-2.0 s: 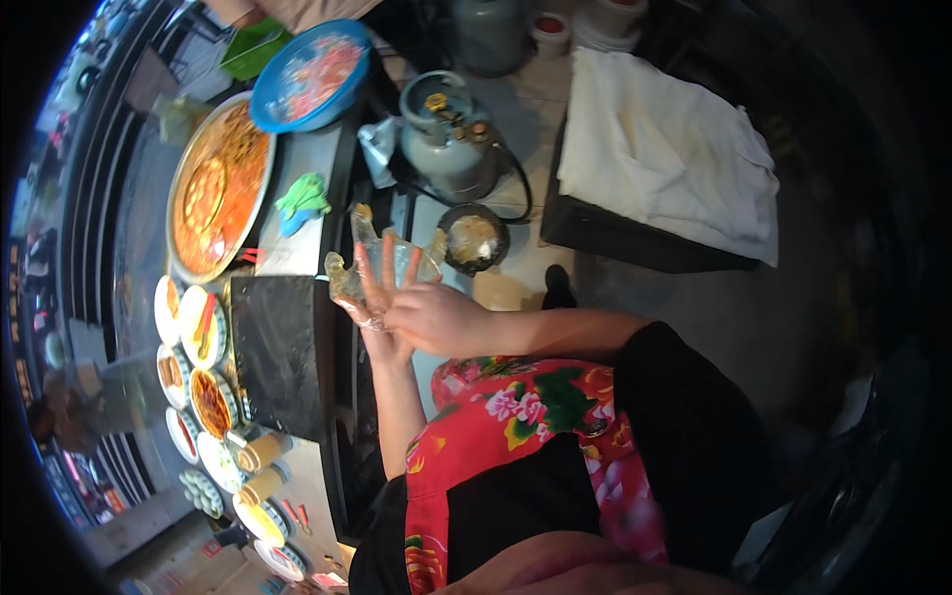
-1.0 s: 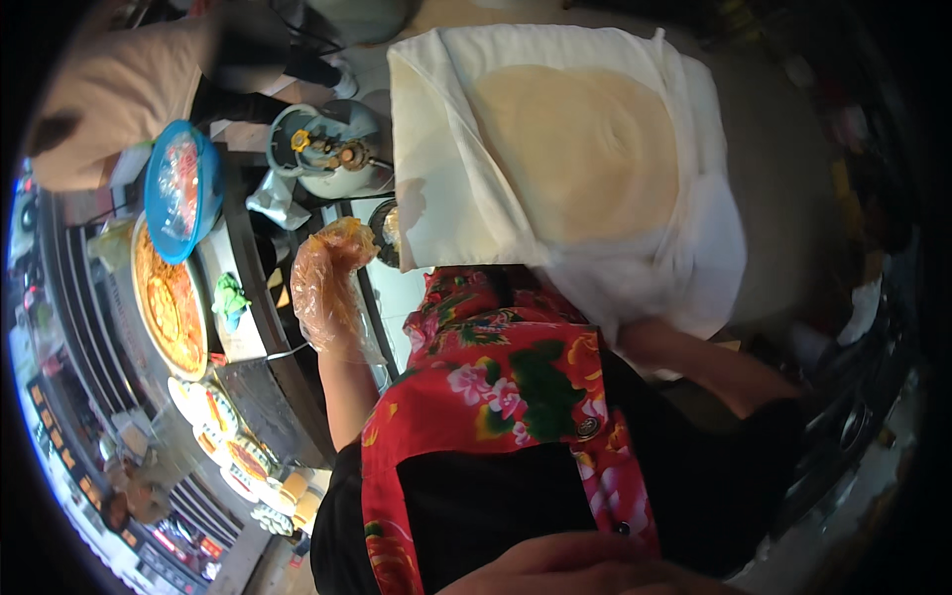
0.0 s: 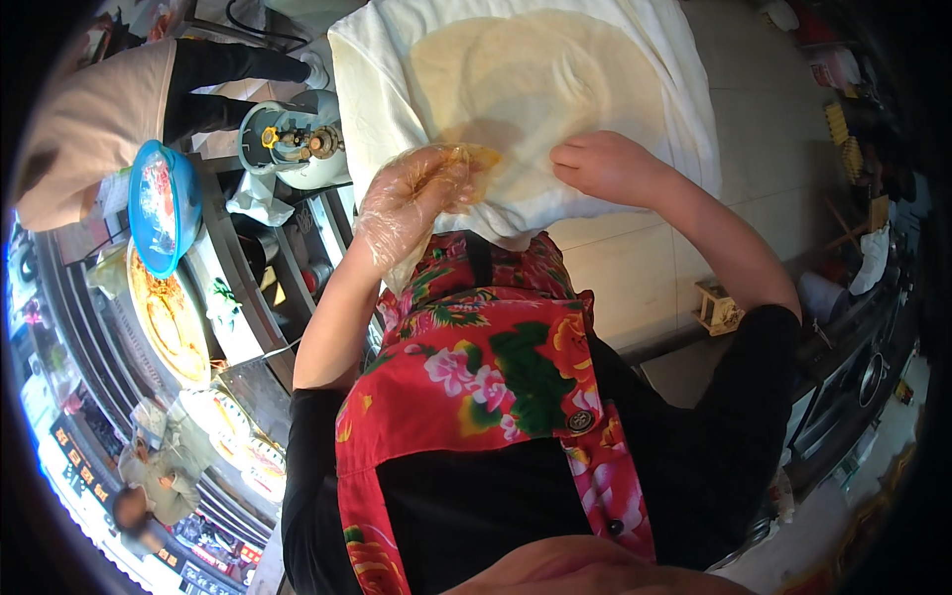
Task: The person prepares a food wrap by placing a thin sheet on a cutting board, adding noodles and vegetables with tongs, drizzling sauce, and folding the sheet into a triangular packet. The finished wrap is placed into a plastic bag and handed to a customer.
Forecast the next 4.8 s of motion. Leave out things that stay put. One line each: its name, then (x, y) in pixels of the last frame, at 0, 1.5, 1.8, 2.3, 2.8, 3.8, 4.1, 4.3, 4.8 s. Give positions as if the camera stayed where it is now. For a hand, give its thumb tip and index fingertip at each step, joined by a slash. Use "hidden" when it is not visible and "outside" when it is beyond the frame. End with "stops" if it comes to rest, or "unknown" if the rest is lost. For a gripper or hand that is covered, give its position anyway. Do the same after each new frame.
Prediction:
thin round dough sheet: (538, 107) (319, 100) (177, 273) (238, 455) (262, 407) (266, 416) stops
left hand: (460, 166)/(476, 170) (210, 162)/(229, 144) (155, 369)/(174, 341) (234, 489)/(236, 479) (302, 420)/(301, 411) (241, 155)/(249, 128) outside outside outside
right hand: (568, 172)/(575, 171) (198, 63)/(208, 51) (96, 224)/(84, 231) (192, 445)/(197, 437) (280, 374)/(276, 376) outside outside (521, 4)/(545, 7) (632, 14)/(636, 22)

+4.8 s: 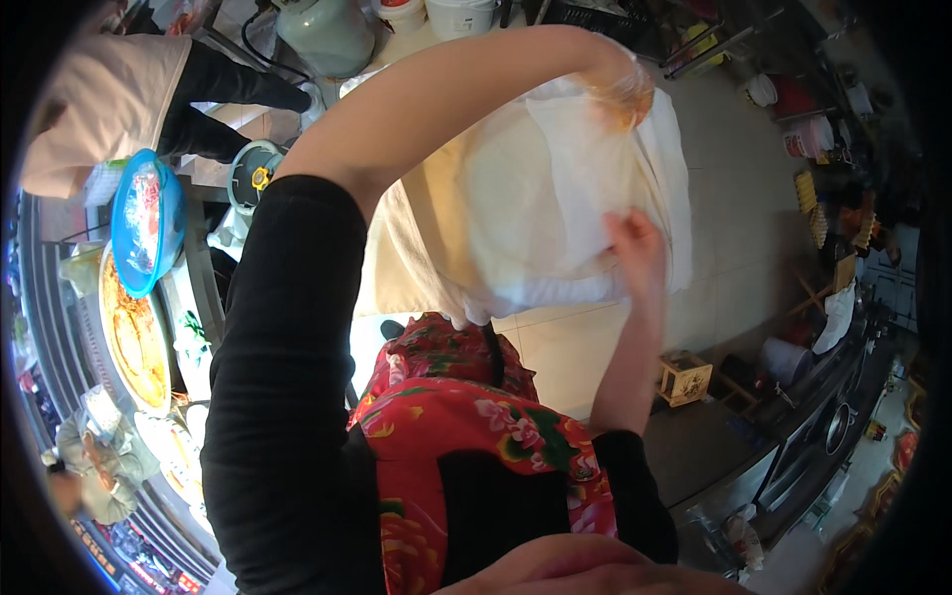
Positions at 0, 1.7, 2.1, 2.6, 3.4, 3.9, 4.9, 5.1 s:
thin round dough sheet: (558, 186) (229, 587) (247, 533) (236, 563) (240, 533) stops
left hand: (625, 126)/(623, 129) (216, 585)/(212, 575) (275, 545)/(275, 541) (256, 580)/(243, 553) (280, 528)/(278, 524) (277, 529)/(280, 529) stops
right hand: (606, 218)/(606, 220) (203, 574)/(202, 566) (272, 516)/(265, 511) (278, 582)/(268, 577) (261, 504)/(261, 498) (263, 515)/(263, 511) (245, 519)/(221, 503) (248, 517)/(226, 505)

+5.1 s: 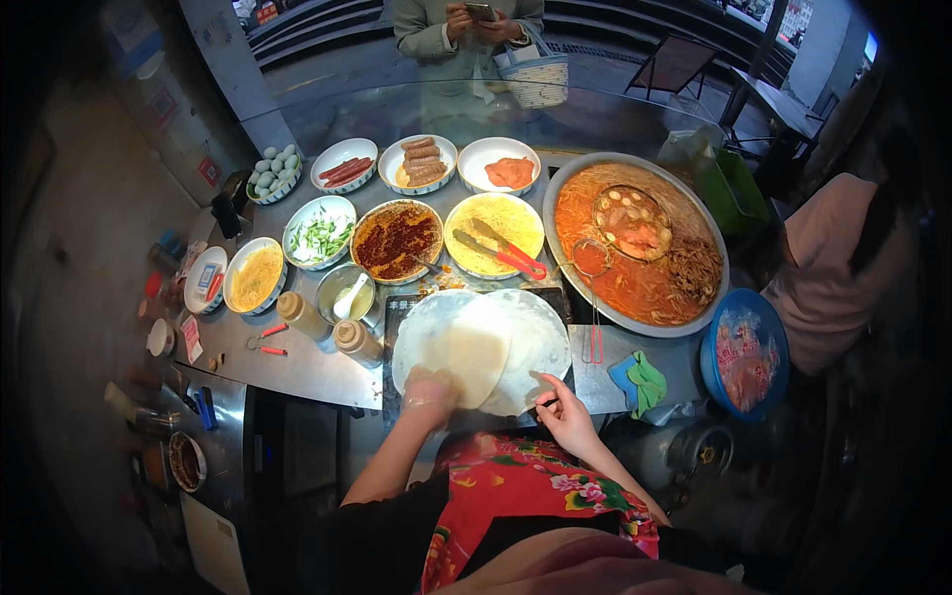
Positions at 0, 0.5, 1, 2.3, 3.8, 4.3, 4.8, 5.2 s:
red-handled metal tongs: (501, 250) (501, 250) (501, 250) (501, 250) (493, 226) (628, 249) (636, 262) (619, 235)
wire strainer ladle: (592, 293) (592, 293) (592, 293) (592, 293) (592, 293) (592, 293) (572, 275) (581, 276)
left hand: (451, 388)/(445, 389) (457, 388)/(446, 390) (449, 387)/(448, 390) (451, 383)/(444, 385) (457, 377)/(439, 374) (488, 381)/(489, 367) (581, 305)/(585, 312) (582, 301)/(585, 315)
right hand: (539, 410)/(542, 377) (537, 413)/(535, 387) (536, 410)/(534, 386) (538, 406)/(535, 383) (504, 262)/(507, 245) (643, 268)/(636, 252) (655, 267)/(649, 266) (651, 234)/(641, 227)

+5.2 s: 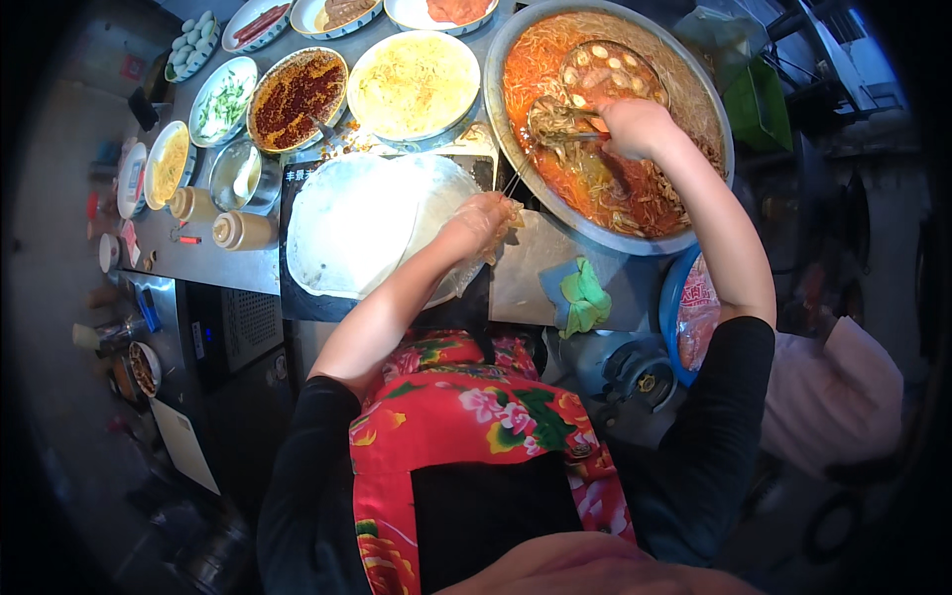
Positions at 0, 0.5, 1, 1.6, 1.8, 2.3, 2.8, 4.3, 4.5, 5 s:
red-handled metal tongs: (580, 125) (614, 29) (564, 73) (573, 94) (592, 93) (604, 121) (610, 128) (582, 122) (605, 152) (658, 125)
wire strainer ladle: (528, 158) (532, 147) (538, 171) (529, 182) (525, 175) (525, 167) (520, 170) (522, 158) (508, 136) (526, 157)
bunch of brown noodle strips: (550, 122) (553, 130) (562, 149) (555, 152) (550, 144) (552, 135) (550, 137) (546, 123) (532, 101) (553, 125)
bunch of pale noodles: hidden hidden (545, 88) (531, 90) (542, 85) (560, 94) (568, 95) (545, 115) (531, 95) (552, 117)
left hand: (510, 202)/(512, 218) (502, 222)/(507, 239) (517, 240)/(519, 257) (512, 248)/(513, 264) (507, 236)/(510, 251) (515, 233)/(516, 241) (503, 223)/(506, 234) (503, 201)/(513, 217) (492, 193)/(501, 207) (503, 218)/(506, 232)
right hand: (627, 136)/(616, 120) (619, 31)/(618, 29) (592, 70)/(573, 65) (605, 105)/(587, 90) (623, 109)/(613, 95) (641, 129)/(620, 104) (653, 135)/(631, 106) (638, 143)/(625, 114) (640, 168)/(639, 147) (701, 157)/(689, 125)

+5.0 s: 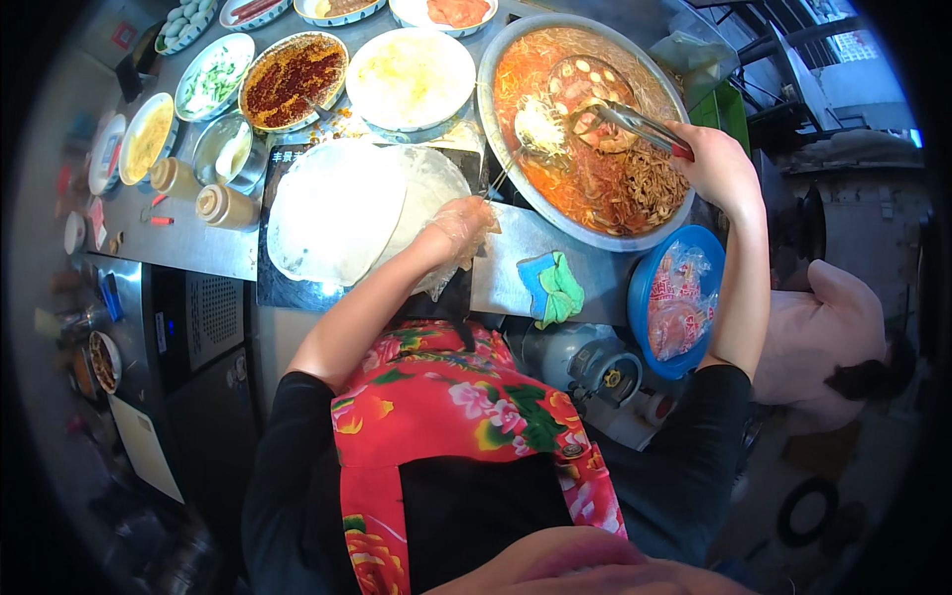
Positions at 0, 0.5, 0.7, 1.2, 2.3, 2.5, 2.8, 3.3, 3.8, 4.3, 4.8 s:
red-handled metal tongs: (643, 128) (582, 136) (580, 141) (686, 78) (418, 203) (450, 66) (445, 52) (458, 56) (408, 182) (414, 202) (249, 52)
wire strainer ladle: (518, 152) (520, 155) (526, 153) (606, 73) (306, 261) (310, 244) (289, 239) (439, 212) (505, 239) (487, 214) (487, 214)
bunch of brown noodle strips: (538, 128) (540, 130) (544, 125) (629, 38) (366, 224) stops
bunch of pale noodles: (538, 120) (540, 122) (545, 117) (635, 35) (364, 217) (363, 226) stops
bunch of yellow shredded potato: hidden hidden hidden hidden hidden hidden (431, 65) (420, 66) (368, 207) stops
left hand: (491, 209)/(492, 223) (490, 216)/(490, 227) (495, 214)/(494, 226) (513, 158)/(494, 160) (323, 350)/(316, 358) (341, 336)/(336, 336) (325, 350)/(323, 352) (438, 270)/(448, 280) (484, 282)/(475, 278) (355, 207)/(356, 191) (299, 266)/(310, 248)
right hand: (678, 158)/(668, 131) (609, 172)/(612, 136) (601, 174)/(609, 135) (695, 128)/(703, 85) (454, 212)/(443, 185) (479, 79)/(478, 52) (467, 56)/(470, 47) (484, 71)/(478, 53) (449, 172)/(413, 153) (461, 199)/(429, 174) (262, 59)/(271, 44)

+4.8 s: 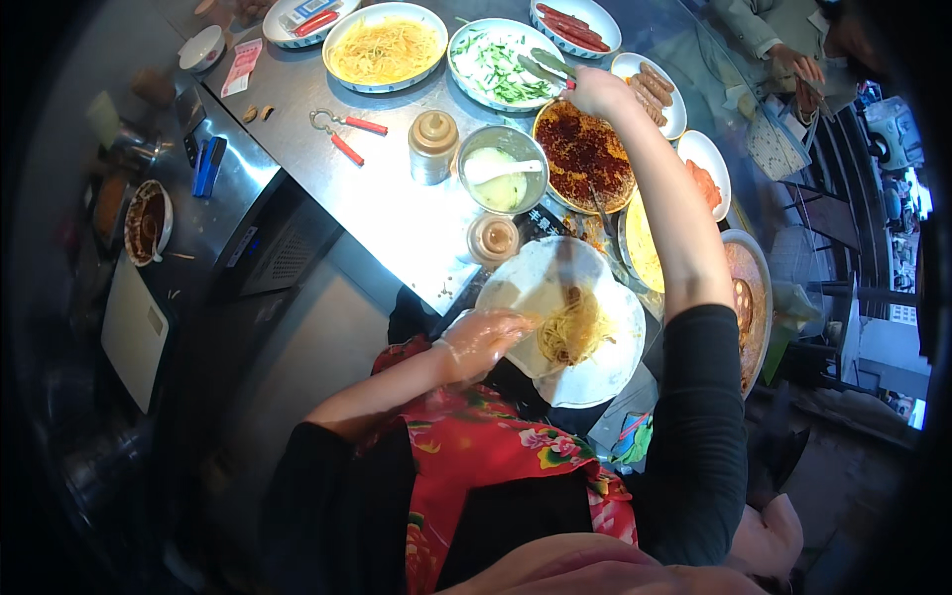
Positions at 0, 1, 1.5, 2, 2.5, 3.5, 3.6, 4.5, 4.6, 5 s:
red-handled metal tongs: (553, 71) (508, 78) (554, 131) (647, 284) (654, 261) stops
bunch of green cucumber strips: hidden (484, 52) (520, 100) (590, 317) stops
metal chili spoon: (598, 204) (598, 204) (598, 204) (598, 204) (596, 182) (638, 336) (652, 314) (658, 264) stops
squeeze bottle of tan sauce: (492, 241) (492, 241) (492, 241) (492, 241) (492, 241) (492, 241) (492, 241) (498, 264) (499, 270) (564, 319)
left hand: (511, 333)/(527, 323) (387, 246)/(399, 242) (378, 260)/(389, 257) (436, 295)/(446, 290) (428, 321)/(436, 313) (459, 318)/(467, 311) (465, 321)/(473, 314) (478, 219)/(491, 216) (478, 230)/(491, 227) (508, 275)/(530, 275)
right hand: (570, 99)/(578, 87) (500, 74)/(513, 96) (556, 156)/(561, 138) (644, 317)/(665, 295) (583, 184)/(589, 179) (625, 355)/(617, 351) (636, 325)/(631, 328) (505, 236)/(483, 225) (514, 243)/(483, 234) (581, 296)/(536, 283)

